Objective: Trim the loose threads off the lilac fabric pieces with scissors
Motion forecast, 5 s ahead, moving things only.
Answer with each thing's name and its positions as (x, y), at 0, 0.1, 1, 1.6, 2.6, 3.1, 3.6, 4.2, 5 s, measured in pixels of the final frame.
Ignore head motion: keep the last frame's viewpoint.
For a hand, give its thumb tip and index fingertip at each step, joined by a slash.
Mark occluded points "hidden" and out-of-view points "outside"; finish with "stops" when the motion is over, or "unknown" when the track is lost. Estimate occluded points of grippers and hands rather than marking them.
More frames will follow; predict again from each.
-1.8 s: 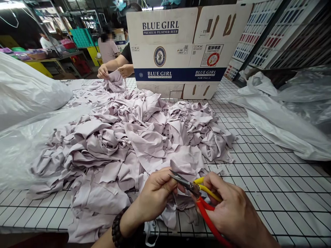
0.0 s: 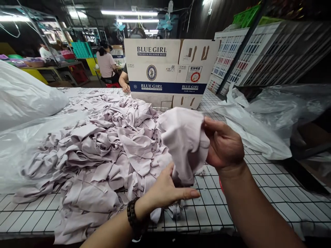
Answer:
red and yellow handled scissors: (221, 183) (221, 183) (221, 183) (221, 183) (221, 183) (221, 183) (226, 180) (236, 191) (186, 182)
lilac fabric piece: (184, 141) (184, 135) (112, 62) hidden hidden hidden hidden hidden hidden
lilac fabric piece: hidden hidden (138, 147) (138, 147) (150, 150) (167, 152) (165, 161) (167, 161) (161, 161)
left hand: (200, 189)/(190, 171) (185, 169)/(181, 172) (103, 57)/(107, 53) (122, 116)/(121, 116) (130, 134)/(127, 135) (172, 148)/(170, 166) (168, 172)/(170, 183) (177, 168)/(178, 182) (168, 174)/(167, 186)
right hand: (205, 114)/(187, 114) (209, 104)/(193, 102) unknown

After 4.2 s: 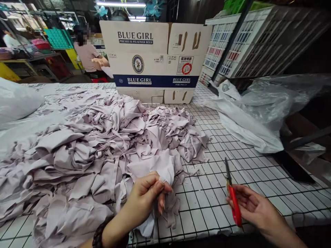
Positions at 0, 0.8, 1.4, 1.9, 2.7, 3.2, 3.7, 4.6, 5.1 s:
red and yellow handled scissors: (232, 194) (178, 193) (180, 195) (180, 198) (180, 200) (178, 199) (177, 199) (199, 186) (183, 186)
lilac fabric piece: (158, 169) (152, 167) (152, 168) (153, 168) (154, 167) (153, 167) (154, 168) (154, 168) (151, 173)
left hand: (167, 181)/(170, 194) (158, 184)/(158, 199) (159, 186)/(158, 202) (160, 187)/(158, 203) (160, 188)/(160, 205) (159, 186)/(159, 204) (158, 185)/(159, 203) (158, 184)/(162, 200) (110, 175)/(116, 178)
right hand: (226, 199)/(227, 190) (177, 197)/(183, 187) (182, 196)/(185, 188) (178, 200)/(184, 193) (176, 203)/(185, 197) (177, 200)/(182, 195) (175, 199)/(185, 199) (186, 186)/(199, 190) (173, 187)/(184, 181)

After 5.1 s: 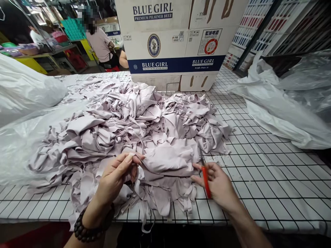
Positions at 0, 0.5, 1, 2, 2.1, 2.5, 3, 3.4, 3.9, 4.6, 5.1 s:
red and yellow handled scissors: (205, 176) (203, 147) (213, 97) (251, 98) (315, 63) (330, 28) (194, 122) (203, 131) (185, 158) (198, 171) (192, 174)
lilac fabric piece: (168, 160) (163, 157) (175, 149) (168, 105) (176, 99) (188, 139) (172, 144) (172, 146) (164, 146) (166, 148) (168, 148)
left hand: (132, 157)/(137, 161) (143, 163)/(144, 157) (170, 162)/(167, 164) (128, 58)/(136, 83) (121, 45)/(130, 78) (125, 103)/(131, 112) (165, 158)/(159, 160) (169, 158)/(167, 164) (171, 160)/(176, 172) (165, 157)/(168, 169) (167, 164)/(169, 175)
right hand: (192, 176)/(203, 171) (183, 152)/(194, 145) (176, 109)/(190, 104) (216, 103)/(223, 100) (247, 84)/(253, 80) (242, 67)/(249, 65) (182, 118)/(188, 122) (183, 137)/(193, 131) (169, 158)/(179, 150) (184, 173)/(198, 167) (185, 174)/(195, 170)

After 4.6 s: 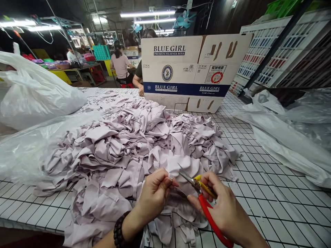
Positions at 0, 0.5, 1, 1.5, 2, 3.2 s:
red and yellow handled scissors: (203, 195) (197, 198) (197, 199) (196, 199) (197, 200) (277, 225)
lilac fabric piece: (173, 167) (174, 166) (175, 167) (175, 167) (175, 167) (182, 181)
left hand: (172, 175)/(174, 189) (172, 183)/(174, 195) (175, 184)/(177, 197) (176, 182)/(178, 198) (176, 182)/(177, 199) (152, 197)/(165, 193)
right hand: (189, 195)/(204, 191) (190, 197)/(201, 194) (190, 198)/(202, 199) (190, 199)/(203, 201) (192, 200)/(206, 203) (200, 186)/(200, 180)

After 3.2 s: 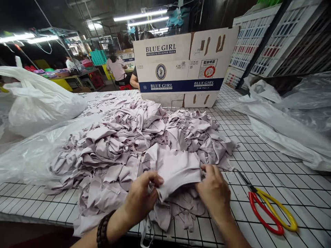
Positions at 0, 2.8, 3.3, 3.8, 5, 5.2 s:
lilac fabric piece: hidden hidden hidden (155, 147) (215, 172) (219, 165)
left hand: (149, 187)/(159, 181) (129, 101)/(122, 111) (127, 114)/(125, 121) (174, 166)/(168, 174) (190, 177)/(173, 177) outside

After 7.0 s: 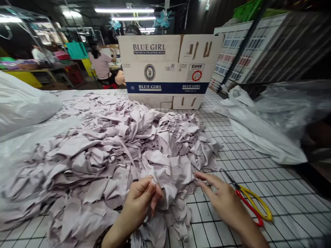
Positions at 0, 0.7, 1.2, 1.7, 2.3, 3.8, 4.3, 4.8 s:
red and yellow handled scissors: (247, 198) (253, 206) (192, 205) (187, 204) (187, 207) (171, 192) (189, 167) (214, 131)
lilac fabric piece: (164, 172) (166, 173) (162, 172) (161, 171) (161, 172) (153, 176) (228, 175) (165, 178)
left hand: (158, 181)/(159, 198) (173, 192)/(179, 201) (167, 189)/(167, 209) (167, 192)/(167, 210) (168, 191)/(174, 208) (133, 173)/(139, 181) (130, 134)/(147, 155) (126, 144)/(132, 148)
right hand: (199, 180)/(194, 173) (251, 210)/(257, 211) (187, 216)/(195, 202) (184, 213)/(191, 203) (182, 211)/(196, 212) (162, 192)/(172, 186) unknown

